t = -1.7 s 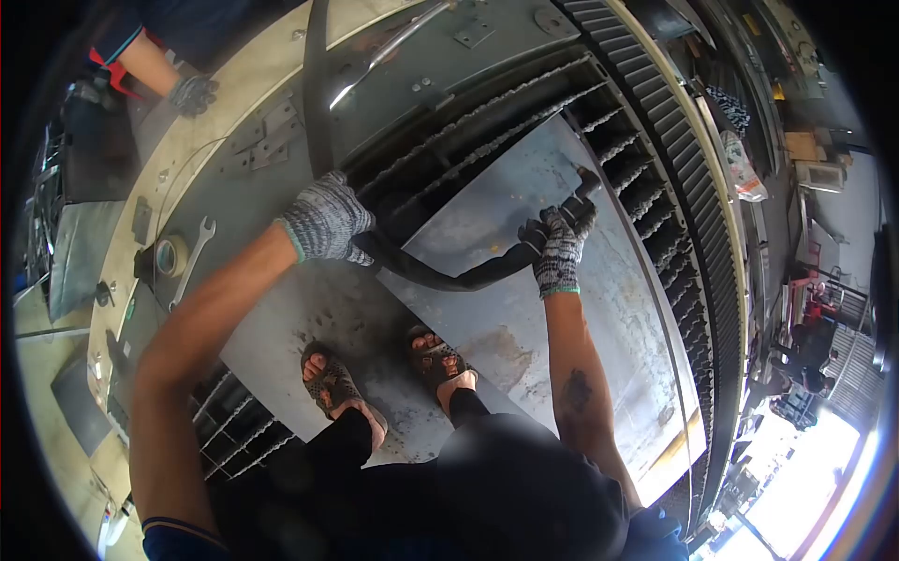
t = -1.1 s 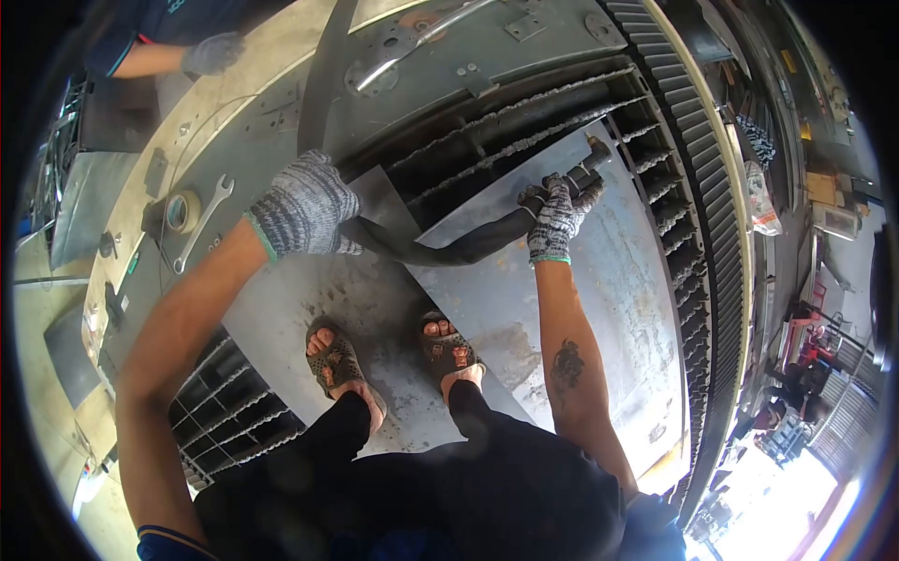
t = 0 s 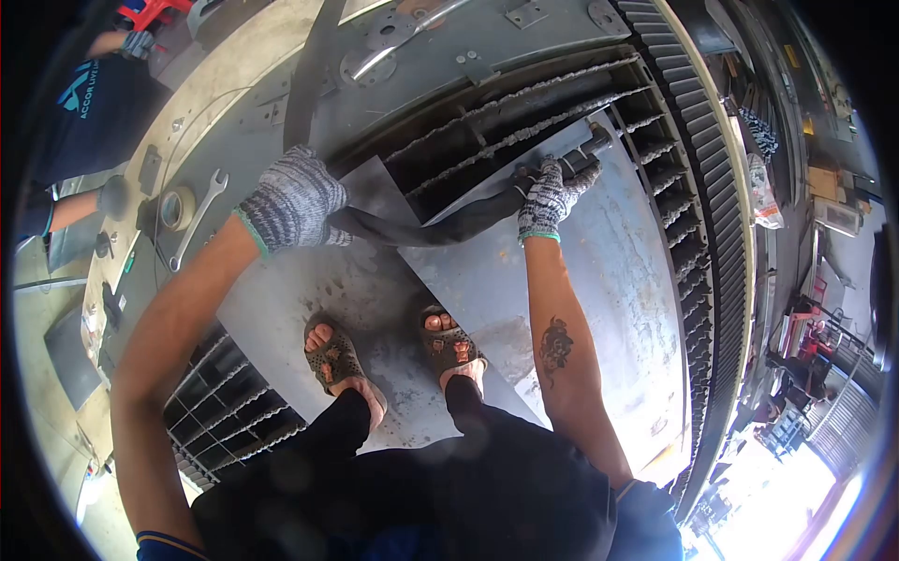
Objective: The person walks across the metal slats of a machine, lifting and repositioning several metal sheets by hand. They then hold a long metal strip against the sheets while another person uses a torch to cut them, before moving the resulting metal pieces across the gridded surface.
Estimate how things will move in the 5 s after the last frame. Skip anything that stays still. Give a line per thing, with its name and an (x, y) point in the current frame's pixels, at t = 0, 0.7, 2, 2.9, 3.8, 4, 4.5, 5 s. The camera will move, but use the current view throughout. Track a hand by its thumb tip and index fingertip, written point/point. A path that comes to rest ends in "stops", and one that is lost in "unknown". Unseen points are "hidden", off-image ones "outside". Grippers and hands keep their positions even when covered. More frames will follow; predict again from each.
cutting torch with black sleeved hose: (475, 217) (474, 215) (427, 182) (320, 61) (214, 28) (226, 9) hidden hidden
left hand: (337, 243)/(325, 205) (335, 239)/(323, 203) (274, 179)/(250, 150) (243, 101)/(274, 91) (174, 45)/(197, 24) outside (174, 228)/(175, 215) (251, 244)/(260, 243)
right hand: (551, 163)/(597, 165) (548, 160)/(590, 162) (618, 193)/(604, 208) (384, 25)/(379, 10) (500, 366)/(506, 353) (462, 283)/(469, 245) (460, 206)/(469, 195) (607, 89)/(620, 91)

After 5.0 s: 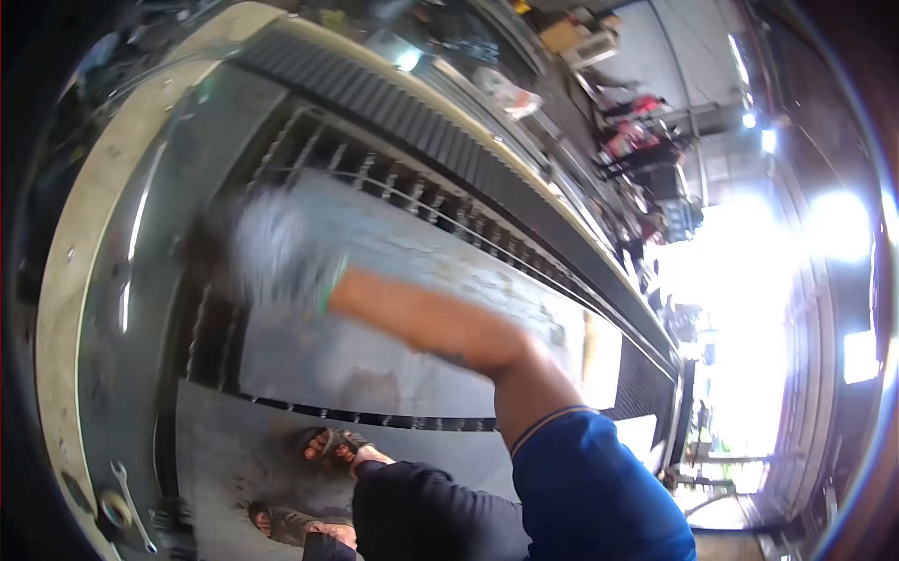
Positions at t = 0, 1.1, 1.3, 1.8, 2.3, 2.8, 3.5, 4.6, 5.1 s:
long grey steel sheet: (386, 463) (386, 463) (386, 463) (386, 463) (386, 463) (386, 463) (594, 466) (633, 474) (660, 455)
left hand: (174, 504)/(178, 499) outside outside (667, 507)/(661, 506) (669, 501)/(663, 500) (623, 496)/(621, 497) (598, 509)/(590, 507) (645, 493)/(641, 493) (656, 486)/(654, 485)
right hand: (227, 264)/(239, 246) (676, 519)/(668, 520) (677, 497)/(671, 499) (680, 488)/(675, 489) (687, 435)/(684, 434) (620, 417)/(618, 417) (619, 429)/(612, 425) (658, 422)/(653, 420) (674, 426)/(671, 424)

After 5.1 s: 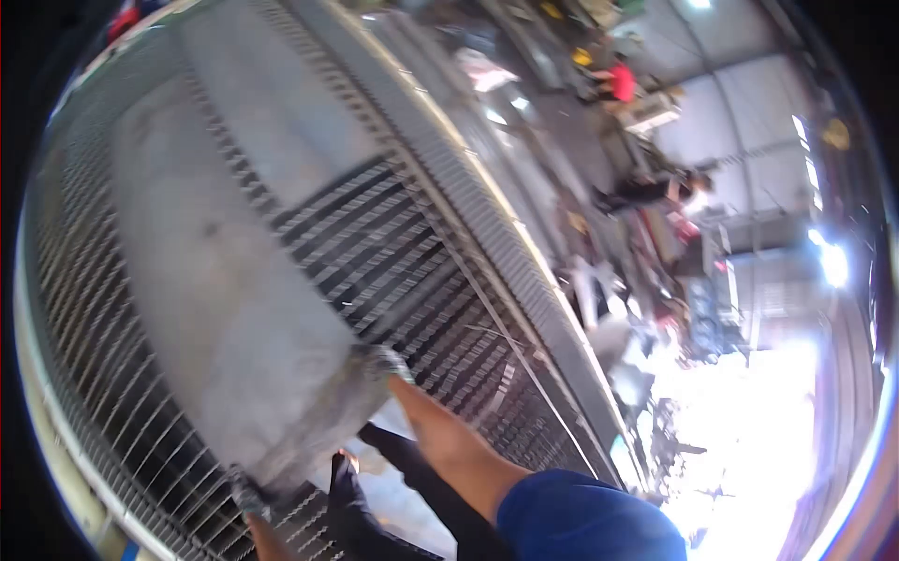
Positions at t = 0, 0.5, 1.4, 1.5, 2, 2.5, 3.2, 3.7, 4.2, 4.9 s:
long grey steel sheet: (218, 273) (312, 435) (418, 550) (420, 553) outside outside (452, 552) (436, 514) (429, 508) (439, 526)
left hand: (236, 473)/(238, 466) (335, 555)/(336, 550) outside outside outside outside outside (437, 560)/(430, 559) (429, 551)/(424, 553) outside
right hand: (362, 357)/(365, 358) (445, 458)/(446, 458) (526, 496)/(521, 489) (533, 496)/(527, 491) (546, 509)/(541, 506) (551, 513)/(546, 507) (526, 509)/(525, 504) (497, 498)/(495, 493) (489, 491)/(488, 486) (583, 557)/(585, 554)

